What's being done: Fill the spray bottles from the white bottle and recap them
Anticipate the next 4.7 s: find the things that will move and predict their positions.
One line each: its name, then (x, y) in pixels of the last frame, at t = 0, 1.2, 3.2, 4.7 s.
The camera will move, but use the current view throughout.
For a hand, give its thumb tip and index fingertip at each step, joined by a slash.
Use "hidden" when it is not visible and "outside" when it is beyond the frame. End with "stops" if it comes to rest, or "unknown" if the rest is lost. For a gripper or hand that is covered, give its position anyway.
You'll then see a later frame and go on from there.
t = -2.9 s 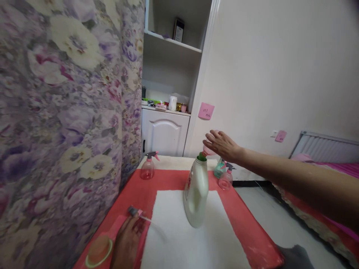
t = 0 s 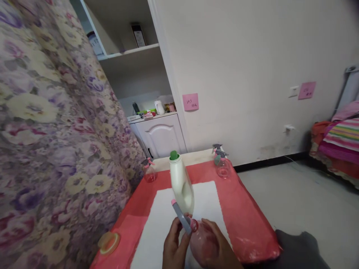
clear pink spray bottle: hidden (204, 249) (207, 263) (197, 259)
grey and pink spray head: (182, 217) (186, 216) (190, 217) (171, 220)
left hand: (191, 228)/(187, 218) (197, 230)/(193, 221) (191, 232)/(197, 226) (176, 231)/(181, 227)

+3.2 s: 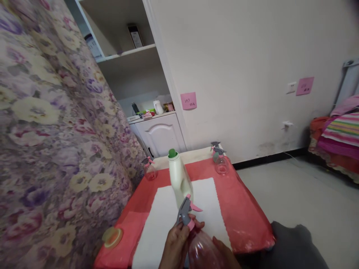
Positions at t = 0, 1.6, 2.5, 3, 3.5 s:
clear pink spray bottle: (203, 252) (194, 249) (198, 243) (200, 251) (200, 252)
grey and pink spray head: (187, 211) (170, 214) (169, 216) (176, 217) (182, 217)
left hand: (187, 224)/(194, 219) (174, 224)/(179, 220) (174, 225)/(177, 218) (177, 230)/(183, 222) (180, 232)/(187, 221)
right hand: (212, 238)/(194, 238) (205, 237)/(196, 249) (200, 265)/(208, 230) (211, 233)/(198, 245) (211, 235)/(194, 246)

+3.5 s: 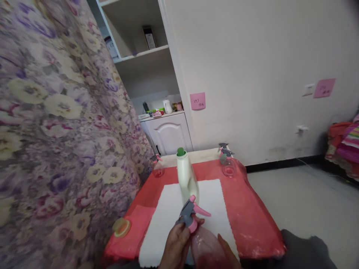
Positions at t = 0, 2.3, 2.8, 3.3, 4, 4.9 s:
clear pink spray bottle: (206, 250) (207, 252) (201, 243) (206, 245) (205, 249) (205, 249)
grey and pink spray head: (190, 213) (196, 223) (176, 215) (180, 216) (185, 217) (189, 211)
left hand: (187, 228)/(194, 218) (204, 236)/(208, 227) (186, 218)/(186, 214) (189, 221)/(188, 213) (191, 221)/(191, 215) (192, 223)/(194, 217)

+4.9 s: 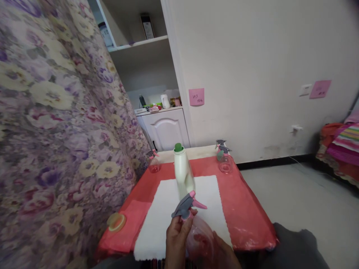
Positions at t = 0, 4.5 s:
clear pink spray bottle: (201, 242) (147, 175)
grey and pink spray head: (186, 205) (143, 162)
left hand: (189, 217)/(191, 212) (168, 196)/(167, 190)
right hand: (211, 231)/(198, 235) (222, 168)/(229, 159)

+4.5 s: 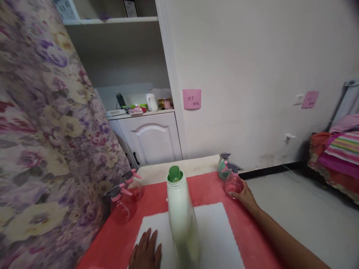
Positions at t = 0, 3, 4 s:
clear pink spray bottle: (233, 186) hidden outside
grey and pink spray head: (234, 168) hidden outside

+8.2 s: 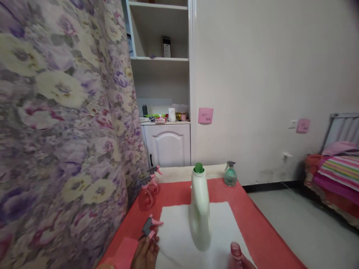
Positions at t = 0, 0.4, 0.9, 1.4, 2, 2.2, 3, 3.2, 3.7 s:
clear pink spray bottle: hidden (239, 236) (223, 175) (217, 166) (215, 164) (215, 163) (215, 161) stops
grey and pink spray head: (150, 226) (147, 229) (147, 232) stops
left hand: (148, 236)/(148, 229) (145, 238)/(147, 230) (145, 244)/(145, 234) (146, 244)/(145, 232) (146, 243)/(146, 235) (147, 244)/(147, 236) (147, 245)/(146, 237) (147, 244)/(147, 236) (146, 243)/(146, 233)

